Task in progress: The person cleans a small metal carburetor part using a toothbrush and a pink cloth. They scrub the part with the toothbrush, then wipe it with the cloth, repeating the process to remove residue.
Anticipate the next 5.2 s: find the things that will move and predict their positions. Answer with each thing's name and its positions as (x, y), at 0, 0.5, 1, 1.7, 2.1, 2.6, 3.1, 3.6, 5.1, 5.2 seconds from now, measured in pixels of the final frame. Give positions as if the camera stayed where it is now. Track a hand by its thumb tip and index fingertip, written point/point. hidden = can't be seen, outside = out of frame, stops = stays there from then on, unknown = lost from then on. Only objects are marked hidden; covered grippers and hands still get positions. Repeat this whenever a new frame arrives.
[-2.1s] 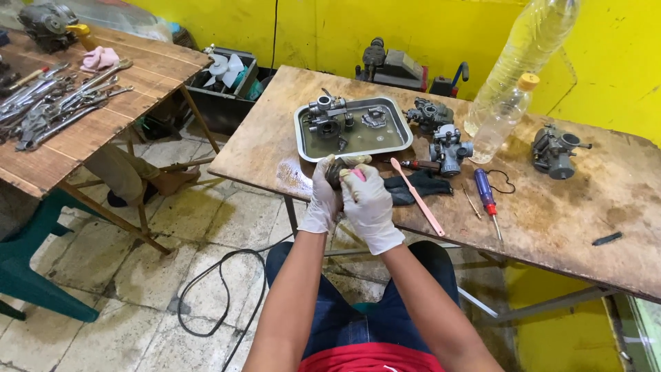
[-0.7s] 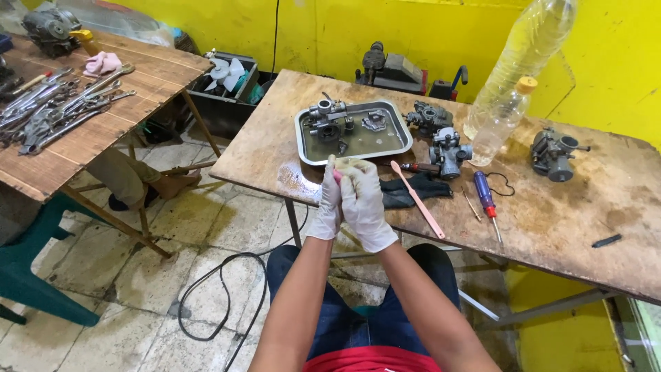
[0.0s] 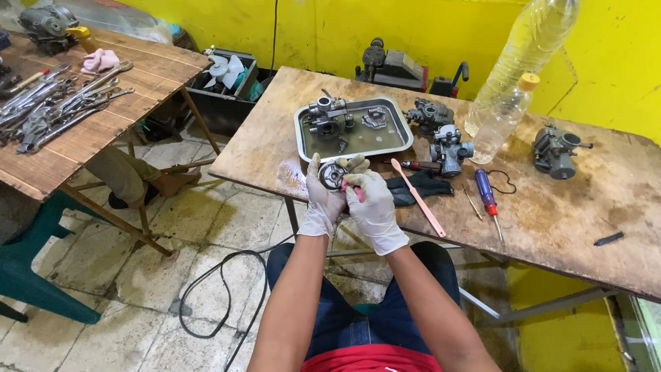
small round dark metal carburetor part: (332, 176) (339, 179) (344, 179) (351, 180) (351, 180) (352, 180) (352, 180) (359, 178) stops
pink cloth: (354, 190) (365, 184) (330, 186) (372, 172) (389, 155) (379, 170) (397, 125) (385, 91) (374, 114) (379, 111)
left hand: (313, 150)/(347, 157) (328, 151)/(361, 163) (327, 153)/(350, 158) (327, 152)/(367, 160) (386, 180)/(382, 169) (375, 172)/(374, 167) (354, 158)/(365, 161) (360, 159)/(368, 162) stops
right hand: (345, 188)/(345, 180) (354, 173)/(358, 170) (334, 186)/(331, 180) (370, 152)/(368, 150) (400, 141)/(398, 140) (369, 175)/(367, 141) (380, 136)/(380, 119) (368, 96)/(368, 102) (360, 99)/(370, 97) (380, 70)/(379, 94)

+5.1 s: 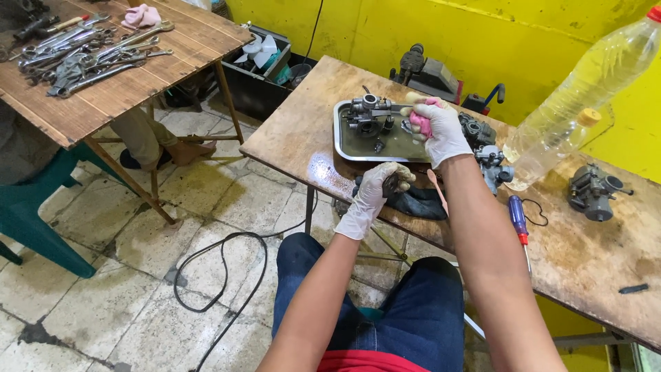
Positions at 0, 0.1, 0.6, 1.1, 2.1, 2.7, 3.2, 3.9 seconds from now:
small round dark metal carburetor part: (393, 183) (392, 181) (391, 181) (390, 182) (384, 179) (379, 173) hidden hidden
pink cloth: (421, 121) (424, 119) hidden hidden (437, 142) (391, 184) (382, 179) (393, 184)
left hand: (396, 164)/(404, 169) (395, 163)/(403, 167) (396, 162)/(405, 167) (395, 162)/(404, 166) (386, 157)/(398, 164) (373, 143)/(397, 155) (369, 141)/(403, 155) (393, 150)/(401, 168)
right hand: (409, 103)/(421, 103) (436, 78)/(427, 102) (420, 107)/(422, 111) (423, 100)/(421, 109) (447, 141)/(447, 119) (391, 181)/(392, 173) (382, 190)/(384, 181) (391, 184)/(394, 169)

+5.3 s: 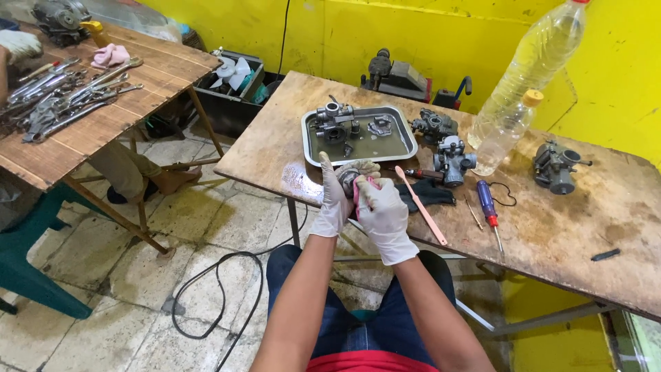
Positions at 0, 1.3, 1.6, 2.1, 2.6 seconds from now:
left hand: (320, 151)/(369, 157) (330, 147)/(369, 154) (336, 153)/(375, 161) (359, 149)/(368, 171) (328, 151)/(376, 160)
right hand: (360, 190)/(358, 182) (362, 188)/(361, 178) (359, 184)/(358, 175) (360, 175)/(361, 172) (367, 185)/(370, 175)

